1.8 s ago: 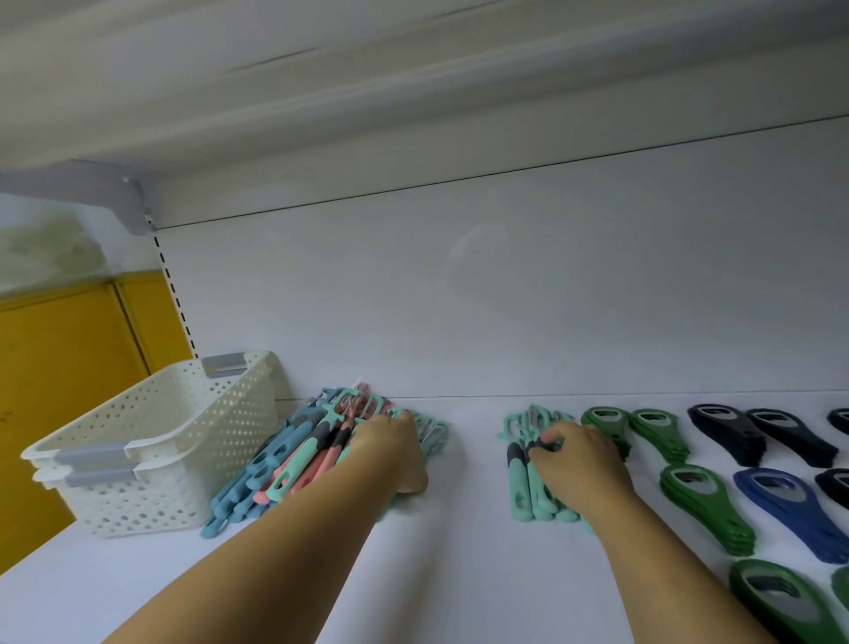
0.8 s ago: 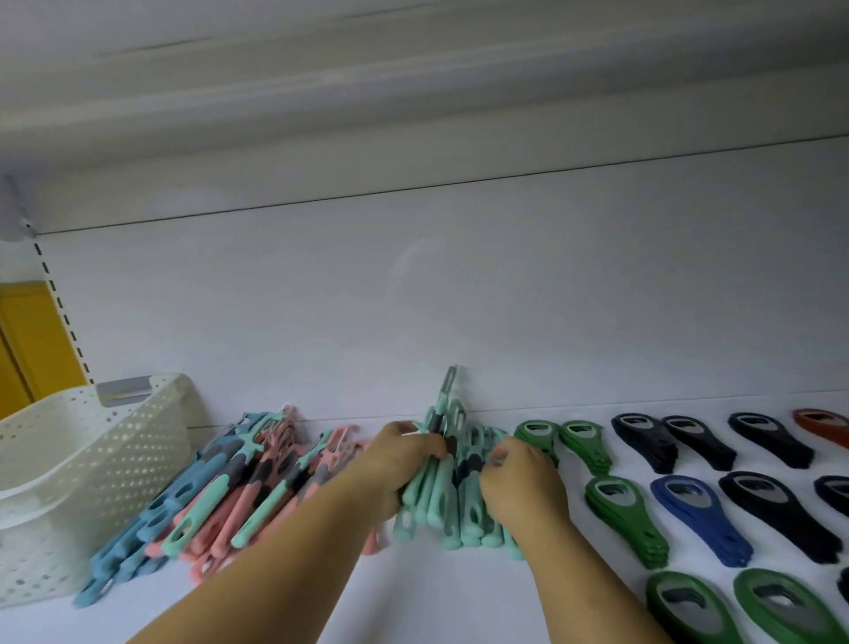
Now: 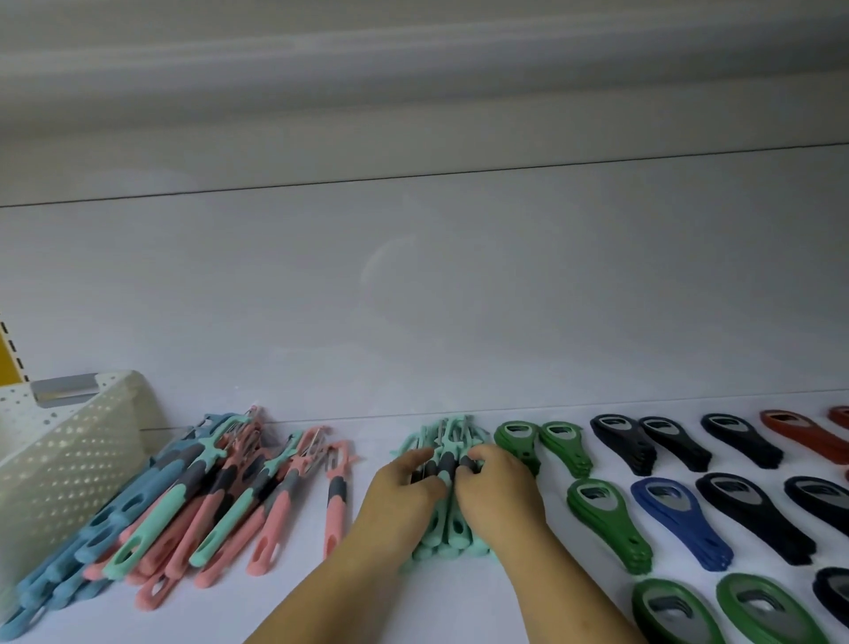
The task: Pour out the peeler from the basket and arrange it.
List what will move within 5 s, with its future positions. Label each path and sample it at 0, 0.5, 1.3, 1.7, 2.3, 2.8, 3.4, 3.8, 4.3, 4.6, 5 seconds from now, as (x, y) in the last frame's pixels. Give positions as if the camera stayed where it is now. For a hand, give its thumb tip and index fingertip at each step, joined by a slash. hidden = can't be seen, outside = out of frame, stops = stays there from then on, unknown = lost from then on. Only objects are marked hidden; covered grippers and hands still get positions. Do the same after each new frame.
large bunch of mint green peelers: (448, 487) (440, 494) (431, 495) (449, 493) (449, 489) (437, 490) (443, 489) (443, 486) (445, 478) stops
mint green peeler: (245, 505) (245, 505) (240, 454) (426, 462) hidden hidden hidden hidden hidden hidden hidden
mint green peeler: (179, 494) (179, 494) (179, 494) (179, 494) (179, 494) (177, 475) (398, 480) hidden hidden hidden hidden
left hand: (438, 489)/(443, 450) (422, 493)/(443, 451) (245, 452)/(246, 456) (433, 445)/(435, 444) (405, 467)/(425, 449) (192, 471)/(180, 478) (416, 460)/(409, 475) (466, 507)/(456, 461) (482, 544)/(457, 443) (481, 546)/(450, 439) (486, 553)/(446, 443)
right hand: (468, 457)/(463, 453) (449, 463)/(459, 470) (444, 464)/(455, 482) (466, 443)/(463, 432) (443, 461)/(461, 445) (444, 468)/(455, 455) (478, 457)/(471, 466) (468, 456)/(467, 477) (459, 458)/(463, 432) (458, 458)/(458, 453) (452, 458)/(454, 449)

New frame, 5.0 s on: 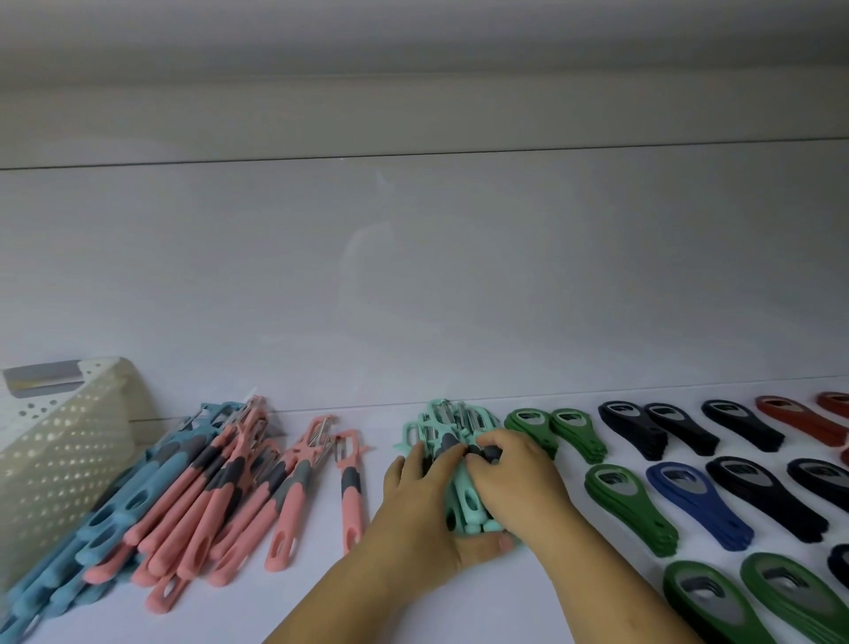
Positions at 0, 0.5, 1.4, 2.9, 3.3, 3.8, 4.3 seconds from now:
bunch of pink peelers: (236, 505) (236, 505) (300, 500) (266, 496) (295, 497) (294, 503) (282, 487)
pink peeler: hidden hidden hidden hidden hidden (343, 473) (384, 424)
left hand: (515, 541)/(465, 431) (492, 515)/(460, 411) (321, 499)/(320, 473) (322, 572)/(345, 459) (331, 605)/(356, 474) (343, 578)/(362, 477) (341, 571)/(358, 484)
right hand: (472, 446)/(471, 437) (480, 417)/(470, 406) (310, 543)/(308, 467) (307, 556)/(274, 474) (345, 537)/(302, 487) (352, 538)/(312, 513) (422, 436)/(395, 451)

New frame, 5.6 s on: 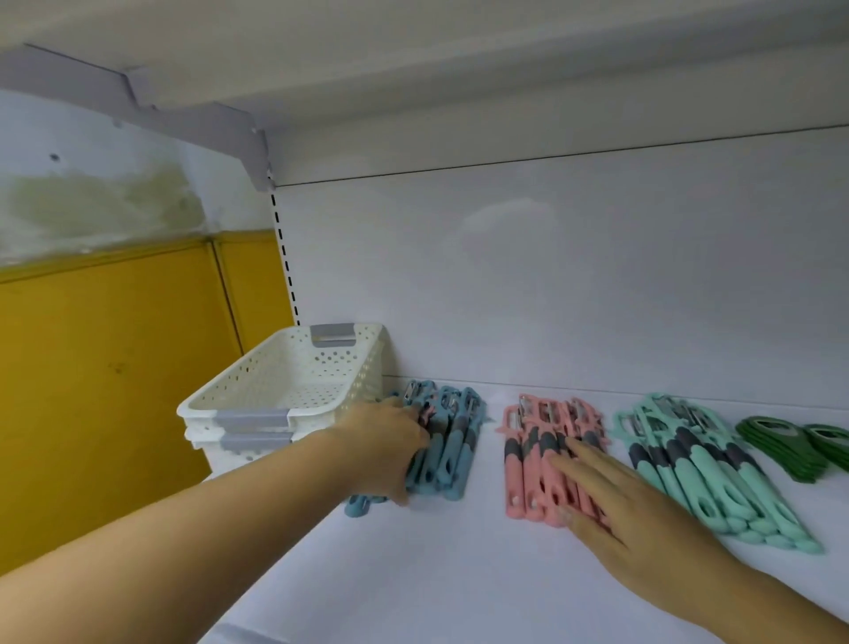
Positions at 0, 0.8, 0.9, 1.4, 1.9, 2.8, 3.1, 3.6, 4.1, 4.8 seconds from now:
bunch of pink peelers: (554, 458) (554, 458) (554, 458) (561, 455) (568, 453) (571, 448) (571, 449) (580, 454) (567, 455) (567, 455)
pink peeler: (419, 422) (402, 352) (403, 336) (535, 456) hidden hidden hidden hidden hidden hidden
bunch of blue peelers: (431, 445) (431, 445) (431, 445) (431, 445) (431, 445) (431, 445) (431, 445) (431, 445) (430, 435) (411, 442)
left hand: (415, 491)/(421, 443) (396, 333)/(386, 355) (382, 317)/(376, 343) (552, 470)/(527, 475) (566, 444)/(567, 439) (616, 540)/(603, 430) (620, 537)/(602, 433) (619, 492)/(593, 409) (409, 457)/(422, 455) (368, 467)/(381, 438)
right hand: (592, 515)/(539, 440) (588, 517)/(535, 450) (573, 511)/(534, 450) (559, 492)/(560, 433) (592, 481)/(571, 429) (577, 477)/(584, 412) (591, 463)/(592, 405) (664, 438)/(648, 414) (434, 453)/(433, 416) (415, 465)/(424, 435)

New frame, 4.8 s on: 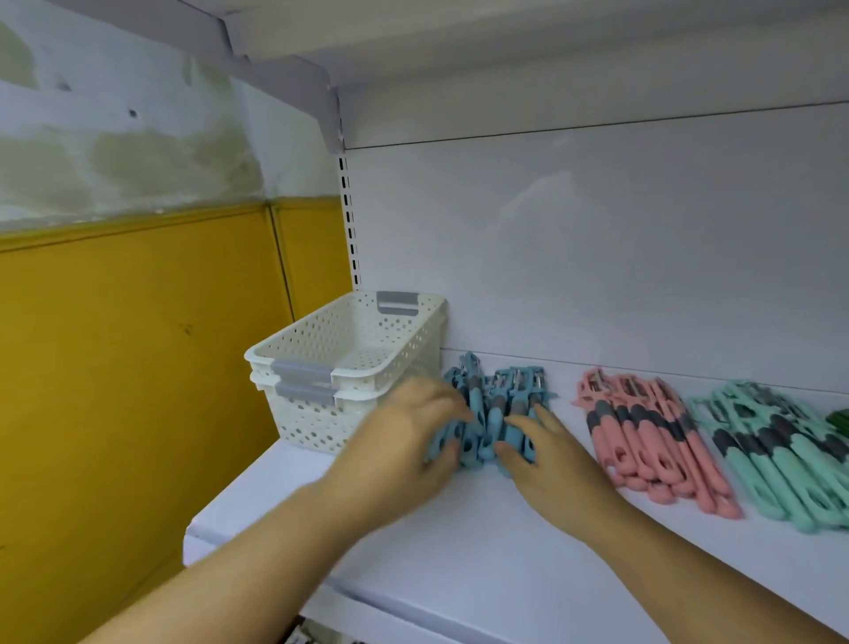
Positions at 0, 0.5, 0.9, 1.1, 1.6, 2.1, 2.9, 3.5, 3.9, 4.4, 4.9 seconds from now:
left hand: (460, 435)/(472, 407) (494, 413)/(482, 387) (511, 491)/(507, 394) (516, 474)/(498, 382) (526, 457)/(507, 387) (526, 460)/(507, 380) (525, 466)/(505, 374) (494, 391)/(489, 374) (494, 398)/(489, 370) (494, 404)/(491, 371) (488, 392)/(487, 365)
right hand: (493, 438)/(498, 409) (516, 423)/(515, 406) (517, 420)/(513, 393) (513, 419)/(514, 392) (514, 420)/(508, 395) (501, 420)/(510, 389) (522, 453)/(513, 396) (514, 435)/(513, 396) (510, 427)/(514, 391) (487, 428)/(509, 377) (493, 428)/(509, 382)

